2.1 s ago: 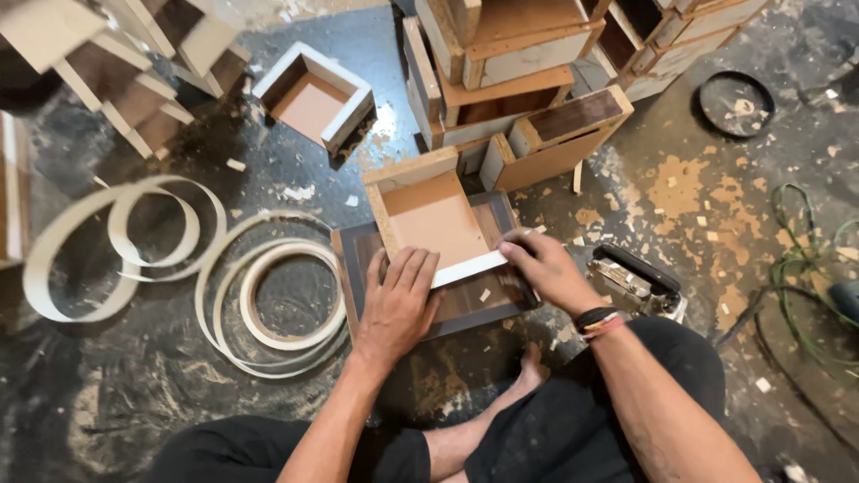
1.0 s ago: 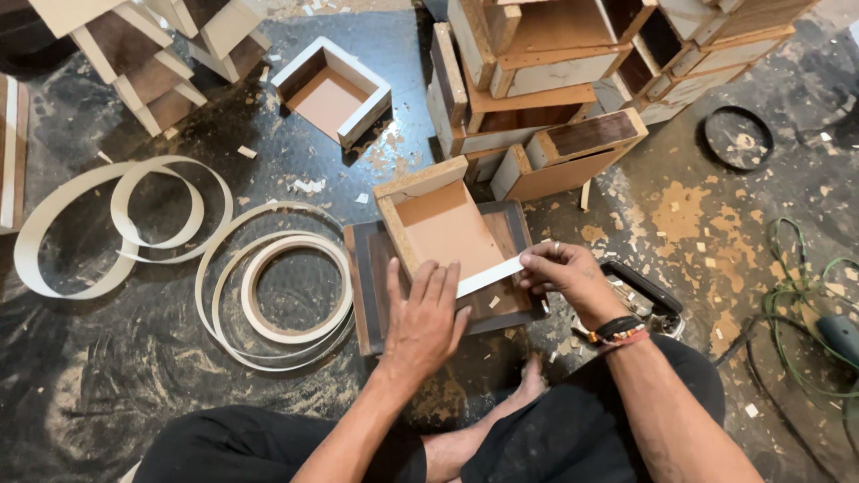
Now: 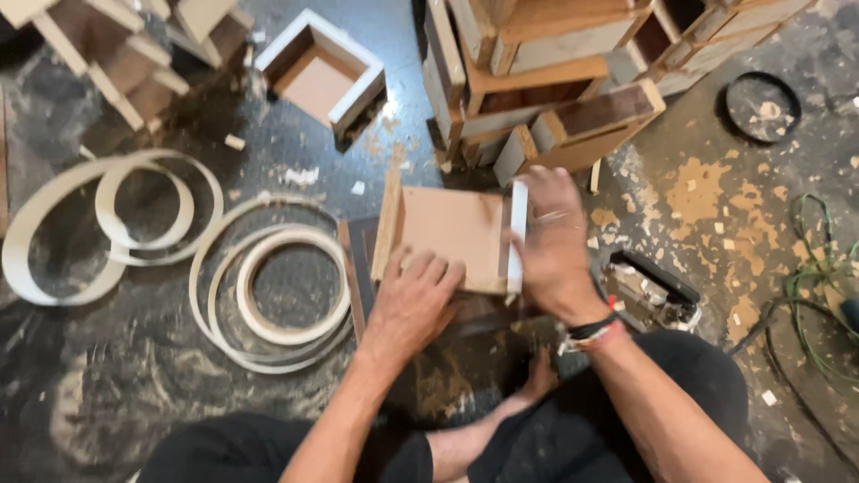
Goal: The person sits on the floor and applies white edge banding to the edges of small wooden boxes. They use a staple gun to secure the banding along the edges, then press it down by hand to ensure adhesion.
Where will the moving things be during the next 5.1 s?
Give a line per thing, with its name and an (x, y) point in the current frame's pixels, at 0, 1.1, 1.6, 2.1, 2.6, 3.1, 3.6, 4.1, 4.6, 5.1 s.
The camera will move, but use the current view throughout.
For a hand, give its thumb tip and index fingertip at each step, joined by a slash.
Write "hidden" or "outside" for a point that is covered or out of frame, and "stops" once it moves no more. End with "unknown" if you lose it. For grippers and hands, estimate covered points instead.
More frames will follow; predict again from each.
long white edge banding strip: (266, 283) (266, 283) (277, 283) (283, 282) (454, 255) (525, 239) (266, 272) (313, 246) (310, 273) (296, 266)
left hand: (457, 303)/(457, 272) (335, 257)/(350, 226) (204, 280)/(152, 279) (340, 238)/(332, 214) (464, 362)/(480, 339) (476, 374)/(471, 373) (240, 275)/(280, 253) (308, 253)/(326, 257) (329, 259)/(325, 264) (440, 299)/(439, 267)
right hand: (498, 229)/(521, 179) (484, 243)/(490, 195) (486, 243)/(490, 204) (480, 251)/(483, 198) (545, 257)/(558, 234) (644, 210)/(596, 186) (488, 379)/(473, 383) (502, 286)/(506, 263) (497, 292)/(500, 267) (494, 281)/(495, 257)

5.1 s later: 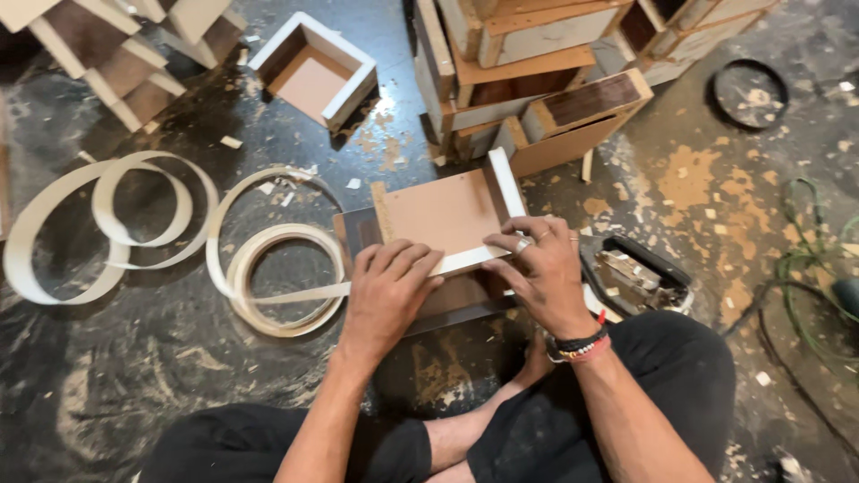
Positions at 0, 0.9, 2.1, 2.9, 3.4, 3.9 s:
small three-sided wooden box: (446, 217) (450, 217) (452, 213) (446, 214) (430, 220) (421, 222)
long white edge banding strip: (295, 255) (299, 251) (293, 245) (283, 243) (270, 247) (264, 250)
metal clothes iron with black handle: (639, 279) (639, 279) (639, 279) (619, 214) (521, 239) (439, 263)
left hand: (438, 284)/(436, 252) (450, 275)/(449, 255) (454, 268)/(452, 250) (452, 268)/(452, 252) (452, 268)/(452, 253) (386, 273)/(367, 247)
right hand: (490, 265)/(490, 242) (506, 264)/(506, 238) (594, 217)/(598, 189) (649, 176)/(648, 175) (529, 200)/(541, 168) (435, 221)/(444, 180)

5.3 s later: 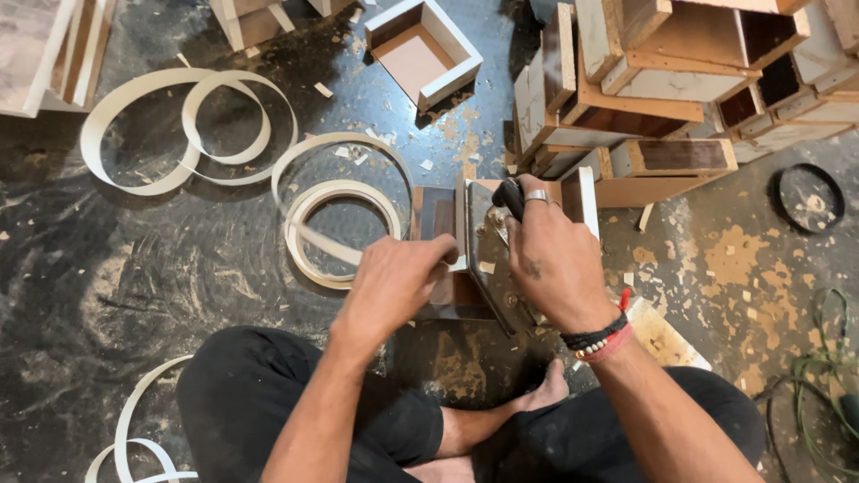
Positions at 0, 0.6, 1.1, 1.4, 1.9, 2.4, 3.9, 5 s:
long white edge banding strip: (342, 201) (334, 220) stops
metal clothes iron with black handle: (510, 252) (518, 258) (569, 265) (625, 269) (559, 273) (555, 276) (671, 333) (671, 333)
left hand: (444, 264)/(447, 252) (420, 253)/(419, 246) (472, 277)/(474, 246) (472, 274)/(473, 256) (474, 269)/(483, 256) (473, 277)/(472, 263) (515, 276)/(515, 239) (540, 284)/(543, 214)
right hand: (512, 219)/(527, 176) (503, 224)/(506, 190) (560, 225)/(574, 192) (631, 231)/(648, 207) (543, 229)/(561, 199) (544, 236)/(563, 204) (555, 275)/(559, 243) (600, 199)/(609, 170)

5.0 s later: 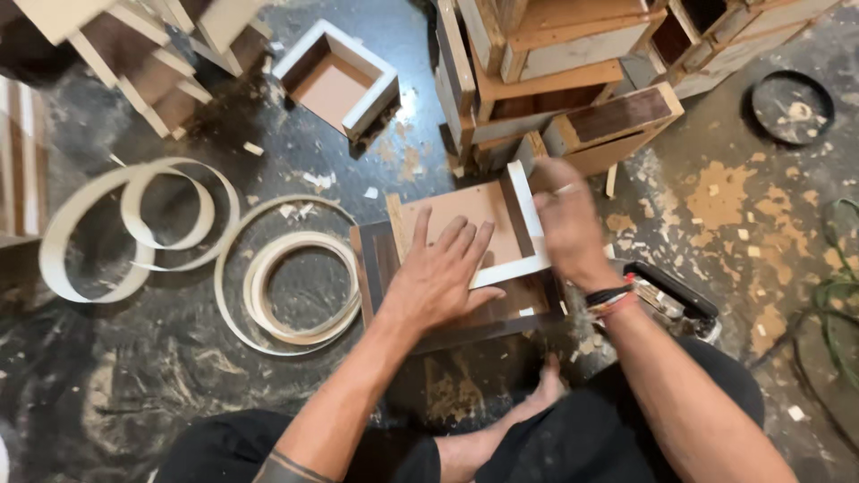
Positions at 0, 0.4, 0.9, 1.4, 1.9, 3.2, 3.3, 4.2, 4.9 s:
small three-sided wooden box: (467, 225) (455, 233) (452, 237) (454, 234) (458, 242) (451, 232) stops
long white edge banding strip: (290, 275) (290, 275) (290, 275) (290, 275) (290, 275) (273, 268) (282, 268) (481, 257) (324, 364)
left hand: (501, 293)/(484, 220) (518, 285)/(508, 214) (430, 299)/(434, 252) (438, 307)/(432, 249) (389, 286)/(407, 264) (320, 248)/(316, 233) (327, 253)/(326, 235) (321, 291)/(324, 277) (441, 319)/(445, 277)
right hand: (537, 190)/(540, 155) (520, 204)/(526, 164) (469, 236)/(474, 184) (484, 241)/(498, 185) (531, 240)/(550, 199) (489, 274)/(486, 252) (488, 272)/(485, 249) (717, 216)/(714, 194) (445, 390)/(423, 387)

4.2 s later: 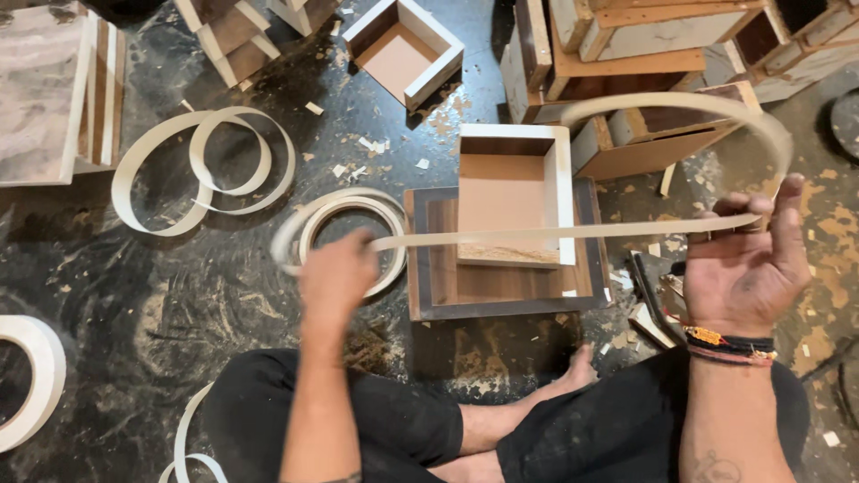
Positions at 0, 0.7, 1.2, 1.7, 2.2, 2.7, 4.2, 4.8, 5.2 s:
long white edge banding strip: (537, 231) (373, 312) (345, 276) (340, 280) (339, 275) (299, 273) (287, 272) stops
left hand: (373, 247)/(376, 235) (499, 280)/(503, 242) (419, 209)/(390, 195) (445, 239)/(441, 246) (439, 242)/(438, 255) (511, 268)/(515, 254) (516, 262)/(519, 235) (525, 256)/(522, 232) (524, 258)/(521, 230)
right hand: (797, 213)/(795, 192) (485, 355)/(464, 348) (500, 305)/(482, 292) (563, 262)/(580, 228) (578, 267)/(581, 238) (561, 274)/(562, 249) (563, 256)/(568, 236) (573, 247)/(577, 223) (666, 243)/(683, 277)

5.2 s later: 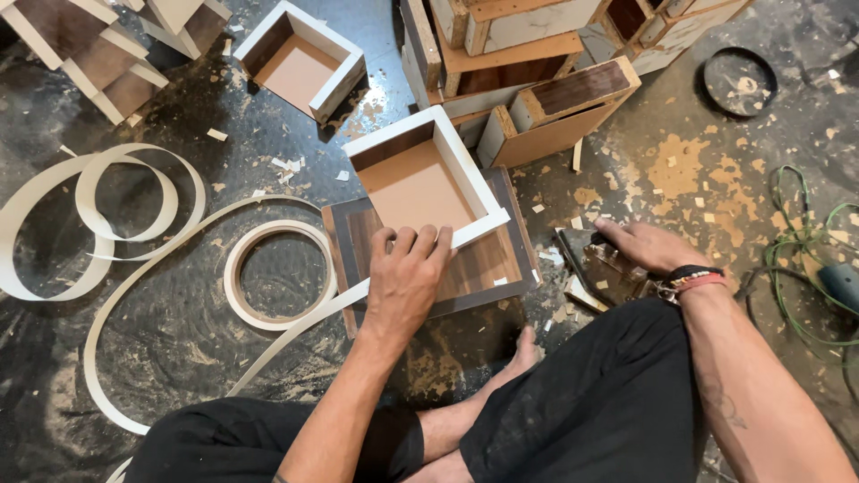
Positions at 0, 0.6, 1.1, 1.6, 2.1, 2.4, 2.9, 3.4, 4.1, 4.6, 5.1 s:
small three-sided wooden box: (423, 181) (422, 182) (409, 183) (403, 182) (401, 179) (401, 179) (401, 179) (401, 179) (408, 187) (422, 189) (421, 187)
metal clothes iron with black handle: (617, 268) (588, 205) (508, 217) (445, 256) (431, 262) (429, 263) (429, 263) (430, 265) (493, 255) (605, 248) (625, 274)
left hand: (450, 255)/(443, 228) (451, 253)/(445, 227) (452, 255)/(443, 229) (408, 262)/(400, 245) (405, 261)/(399, 263) (405, 261)/(399, 259) (409, 274)/(400, 246) (409, 304)/(397, 297) (421, 275)/(404, 245) (415, 268)/(406, 250) (413, 267)/(405, 250)
right hand: (583, 216)/(605, 245) (612, 144)/(615, 176) (481, 156)/(523, 166) (412, 194)/(451, 195) (402, 199)/(442, 196) (400, 198)/(442, 197) (398, 198)/(440, 197) (396, 200)/(442, 203) (463, 193)/(501, 185) (590, 207)/(613, 209) (600, 257)/(619, 256)

